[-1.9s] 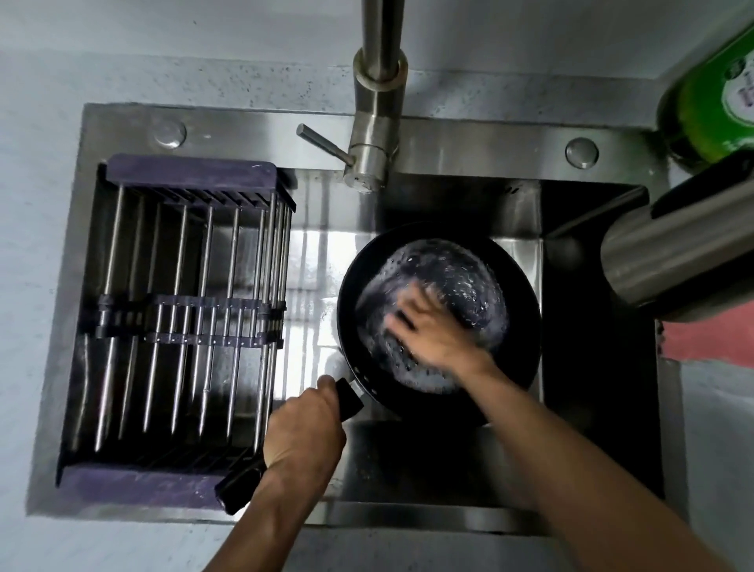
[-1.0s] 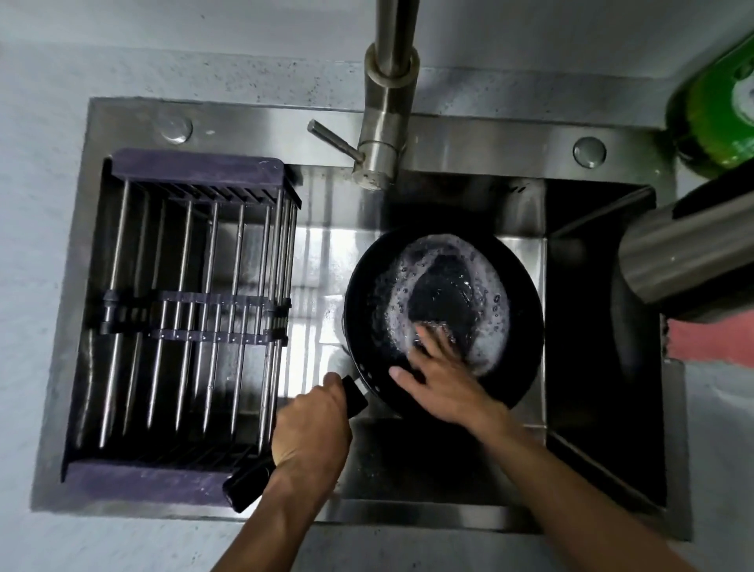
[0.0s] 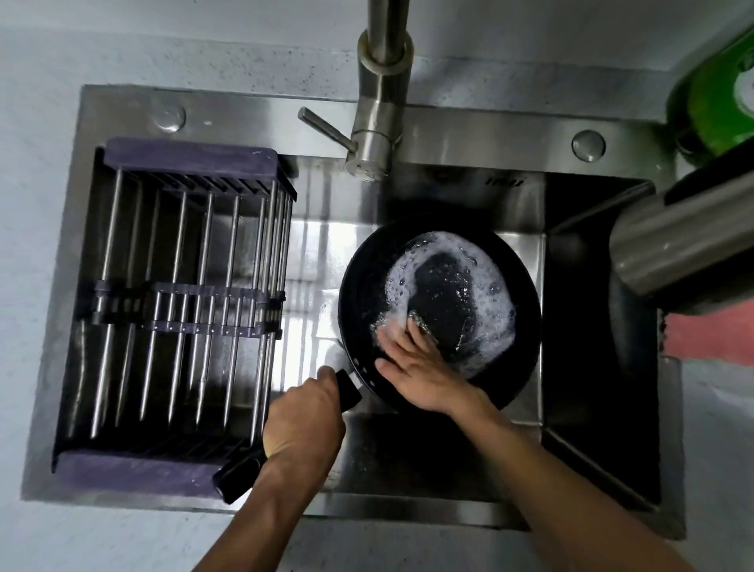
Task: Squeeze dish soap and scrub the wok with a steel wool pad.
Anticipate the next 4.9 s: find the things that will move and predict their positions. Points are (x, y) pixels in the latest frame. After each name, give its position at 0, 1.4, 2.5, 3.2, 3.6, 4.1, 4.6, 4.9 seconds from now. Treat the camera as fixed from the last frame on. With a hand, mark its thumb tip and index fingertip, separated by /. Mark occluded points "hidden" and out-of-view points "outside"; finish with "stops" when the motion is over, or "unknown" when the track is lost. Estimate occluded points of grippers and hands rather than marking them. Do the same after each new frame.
steel wool pad: (398, 330) (392, 297) (409, 324) (399, 372) (483, 364) (416, 353) (486, 368) (455, 386)
right hand: (382, 358)/(385, 320) (376, 320)/(378, 286) (370, 345)/(374, 320) (396, 384)/(396, 361) (443, 383)/(452, 368) (414, 376)/(420, 349) (441, 400)/(448, 374) (443, 399)/(445, 377)

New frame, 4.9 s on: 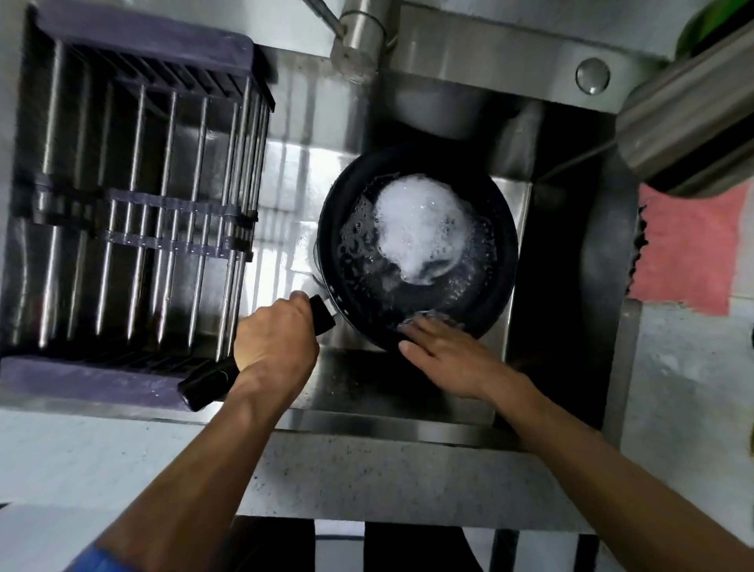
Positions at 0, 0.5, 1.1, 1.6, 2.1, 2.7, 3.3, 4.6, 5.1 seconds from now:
steel wool pad: (426, 323) (396, 324) (414, 204) (392, 199) (413, 197) (484, 233) (399, 321) (398, 207) (415, 308)
right hand: (414, 333)/(418, 316) (393, 334)/(387, 328) (375, 230)/(397, 205) (364, 223)/(380, 200) (372, 244)/(391, 210) (458, 260)/(469, 232) (394, 348)/(399, 341) (356, 219)/(357, 201) (404, 317)/(408, 311)

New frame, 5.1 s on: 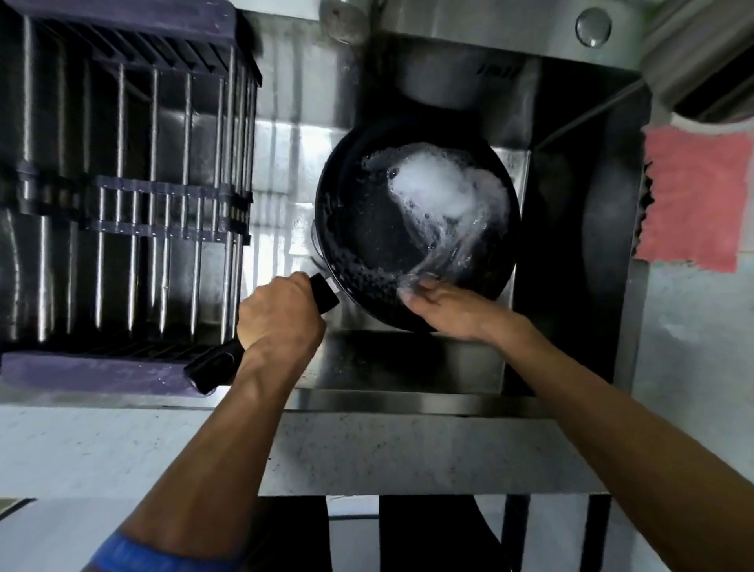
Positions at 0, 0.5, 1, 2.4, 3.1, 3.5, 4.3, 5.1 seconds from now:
steel wool pad: (418, 284) (424, 193) (383, 238) (439, 292) (381, 196) (434, 210) (443, 202) (362, 154)
right hand: (408, 293)/(410, 288) (401, 230)/(407, 209) (351, 253)/(357, 236) (433, 300)/(445, 292) (382, 229)/(390, 211) (394, 237)/(405, 217) (369, 208)/(384, 190) (338, 183)/(357, 159)

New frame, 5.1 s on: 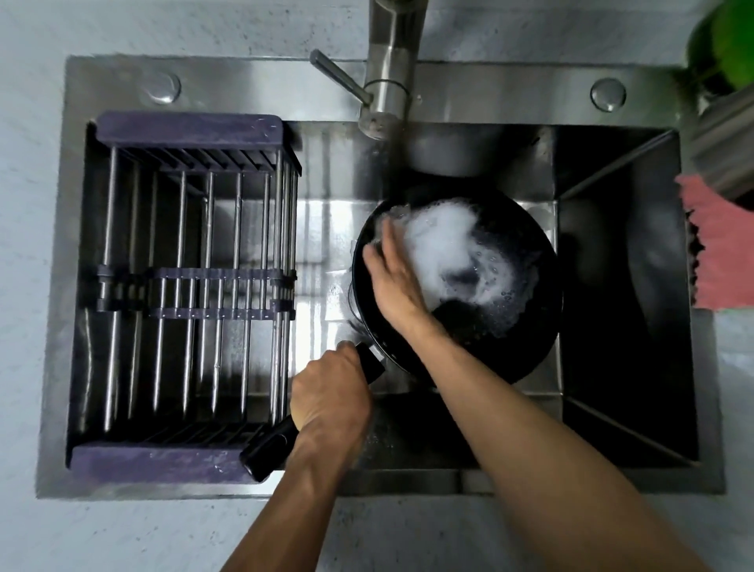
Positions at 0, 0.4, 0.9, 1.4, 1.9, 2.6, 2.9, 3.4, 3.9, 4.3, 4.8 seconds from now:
steel wool pad: (395, 224) (389, 275) (430, 204) (527, 278) (520, 295) (427, 302) (433, 283) (407, 211) (472, 335) (474, 347) (415, 272)
right hand: (374, 253)/(390, 227) (379, 315)/(379, 300) (414, 252)/(429, 213) (494, 327)/(504, 298) (476, 316)/(512, 315) (419, 319)/(423, 299) (417, 309)/(416, 281) (381, 249)/(400, 212) (447, 359)/(441, 348) (473, 365)/(466, 362) (411, 279)/(415, 253)

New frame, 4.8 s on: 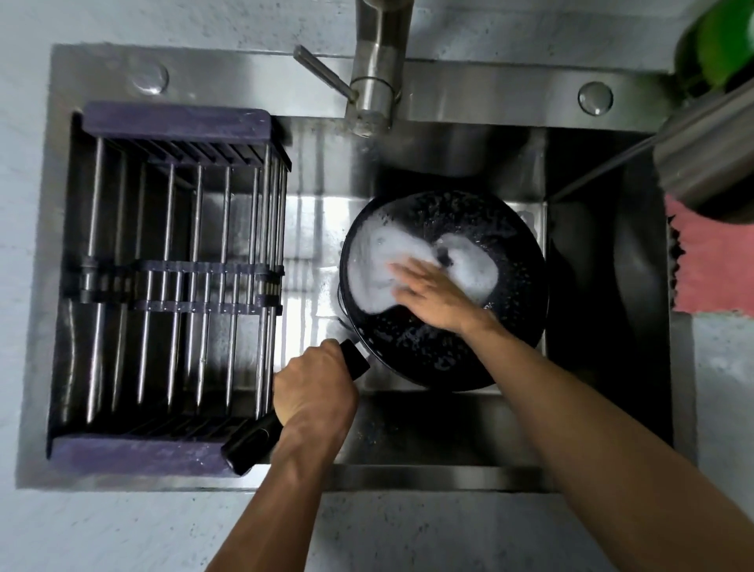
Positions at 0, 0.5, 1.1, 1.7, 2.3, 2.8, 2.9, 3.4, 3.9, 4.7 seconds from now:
steel wool pad: (404, 270) (385, 226) (485, 327) (497, 321) (478, 277) (377, 325) (363, 257) (521, 288) (472, 350) (394, 213)
right hand: (400, 277)/(405, 251) (367, 270)/(378, 230) (450, 355)/(460, 348) (471, 337)/(485, 324) (433, 298)/(438, 294) (380, 345)/(367, 324) (354, 295)/(353, 261) (482, 328)/(497, 309) (453, 364)/(455, 354) (365, 226)/(382, 217)

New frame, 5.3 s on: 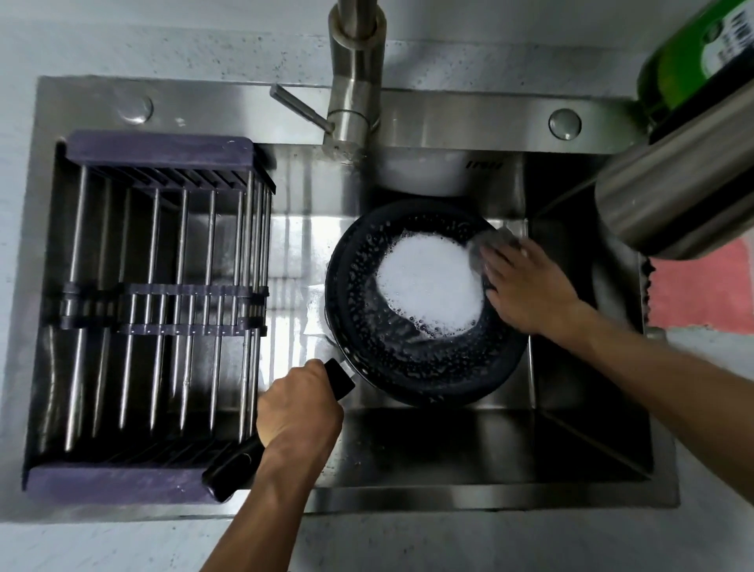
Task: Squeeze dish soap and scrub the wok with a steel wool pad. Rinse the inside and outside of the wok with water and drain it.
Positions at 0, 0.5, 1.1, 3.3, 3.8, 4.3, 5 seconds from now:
black wok: (426, 303) (428, 305) (427, 305) (458, 327) stops
steel wool pad: (491, 246) (461, 235) (397, 320) hidden hidden hidden hidden
right hand: (489, 294)/(489, 270) (467, 280)/(459, 246) (405, 360)/(386, 334) unknown

